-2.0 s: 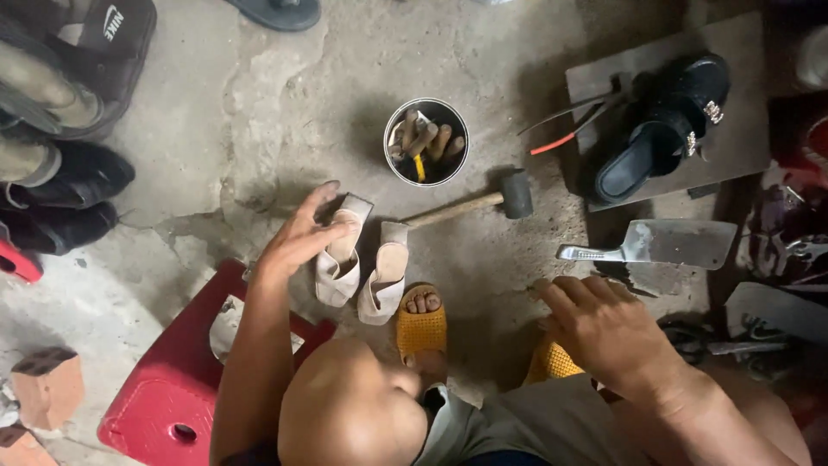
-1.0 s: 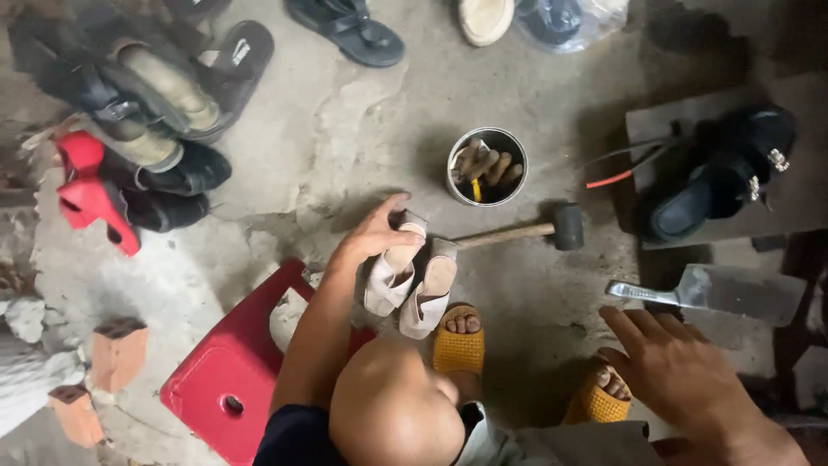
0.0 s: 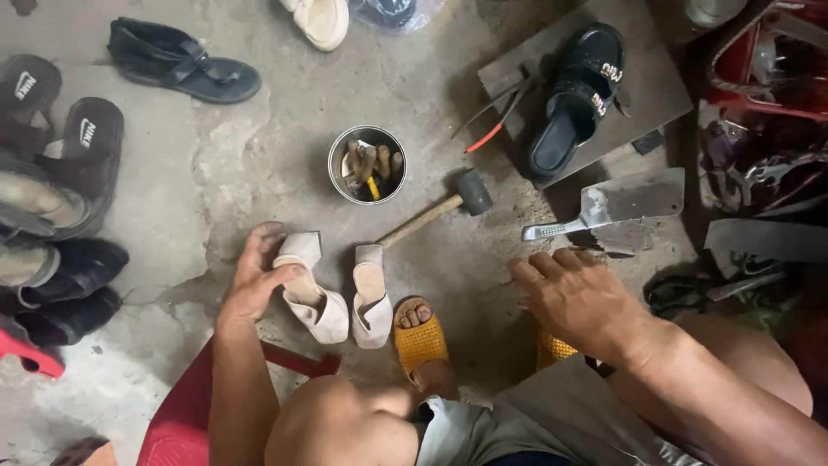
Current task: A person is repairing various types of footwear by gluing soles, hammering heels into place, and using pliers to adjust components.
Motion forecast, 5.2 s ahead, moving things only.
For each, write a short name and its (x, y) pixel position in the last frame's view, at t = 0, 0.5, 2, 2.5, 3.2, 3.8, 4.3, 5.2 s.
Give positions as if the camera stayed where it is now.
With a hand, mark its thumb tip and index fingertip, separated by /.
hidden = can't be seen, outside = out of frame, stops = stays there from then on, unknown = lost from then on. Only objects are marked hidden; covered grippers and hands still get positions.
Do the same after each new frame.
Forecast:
beige block-heel mule: (310, 287) (399, 297) (654, 246) (586, 249) (563, 261) (596, 244) (590, 207) (575, 224)
beige block-heel mule: (370, 298) (370, 298) (370, 298) (367, 297) (369, 295) (462, 325) (468, 327) (478, 283)
left hand: (307, 272)/(278, 225) (381, 371)/(390, 230) (354, 272)/(336, 227) (373, 276)/(355, 230) (385, 214)/(398, 225) (458, 421)/(481, 234) (462, 432)/(486, 238) (461, 375)/(461, 183)
right hand: (526, 297)/(518, 277) (509, 327)/(498, 228) (647, 318)/(729, 182) (588, 321)/(633, 195) (551, 326)/(591, 209) (569, 313)/(631, 193) (573, 280)/(624, 164) (557, 291)/(598, 188)

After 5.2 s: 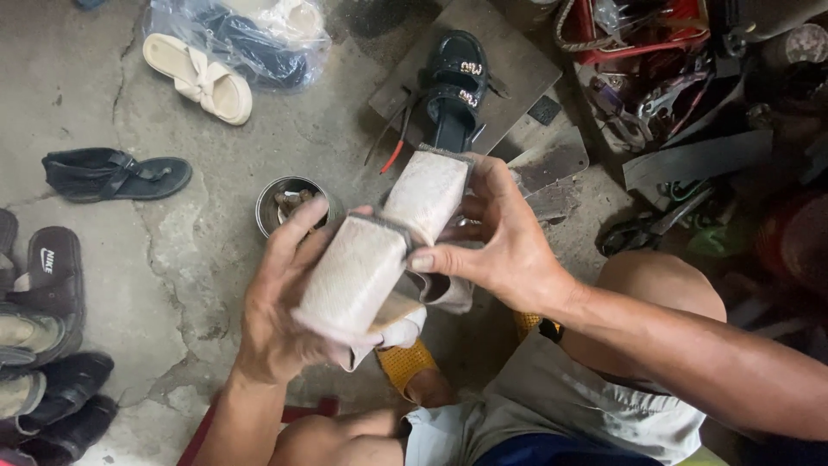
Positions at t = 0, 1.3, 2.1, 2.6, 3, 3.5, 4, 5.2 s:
beige block-heel mule: (427, 207) (441, 187) (459, 181) (485, 162) (469, 163) (472, 296) outside outside
beige block-heel mule: (358, 282) (397, 282) (442, 292) (468, 270) (466, 270) (478, 436) hidden hidden
left hand: (332, 362)/(316, 203) (392, 351)/(353, 214) (465, 365)/(404, 229) (489, 328)/(430, 203) (491, 313)/(430, 203) outside/(425, 332) unknown
right hand: (420, 267)/(446, 171) (448, 244)/(441, 159) (470, 190)/(457, 152) (460, 203)/(481, 139) (442, 194)/(470, 147) (448, 320)/(469, 267) outside unknown

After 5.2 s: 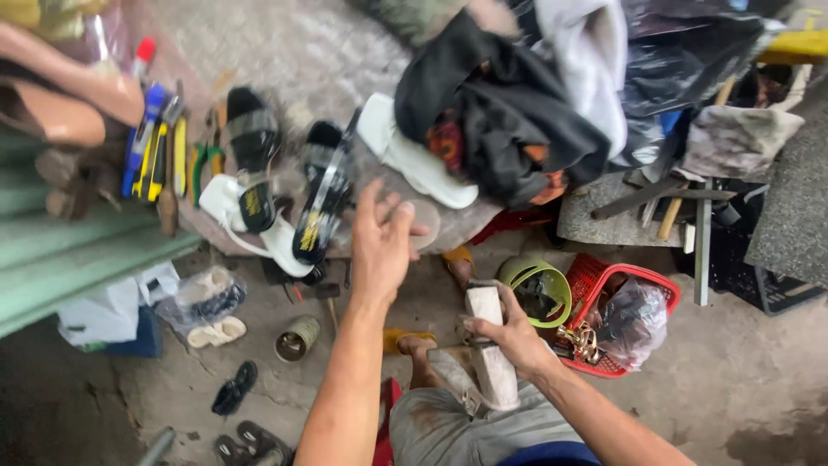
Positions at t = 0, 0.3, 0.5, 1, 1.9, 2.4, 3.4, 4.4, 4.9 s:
beige block-heel mule: (483, 311) (513, 313) (527, 307) (532, 314) (548, 313) (531, 317) (473, 336) (447, 311) (366, 349)
beige block-heel mule: (489, 375) (518, 386) (529, 378) (534, 384) (548, 380) (539, 386) (487, 408) (472, 373) (405, 399)
black cloth with orange pattern: (498, 116) (498, 116) (498, 116) (509, 136) (601, 80) (601, 80) (601, 80) hidden hidden
white strappy heeled sandal: (411, 155) (411, 155) (411, 155) (411, 154) (410, 153) (403, 131) (110, 411) (252, 235) (212, 459)
white strappy heeled sandal: (252, 227) (252, 227) (252, 227) (252, 227) (252, 227) (252, 227) (252, 227) (266, 218) (213, 450)
left hand: (405, 205)/(377, 182) (408, 168)/(364, 147) (400, 148)/(360, 122) (442, 122)/(434, 109) (447, 186)/(405, 160) (433, 180)/(364, 127) (190, 396)/(166, 358) (280, 244)/(284, 235) outside/(261, 454)
right hand: (462, 325)/(483, 284) (499, 325)/(511, 285) (515, 315)/(524, 278) (519, 325)/(528, 288) (534, 322)/(543, 286) (516, 332)/(524, 290) (451, 356)/(475, 305) (434, 331)/(441, 286) (359, 373)/(360, 328)

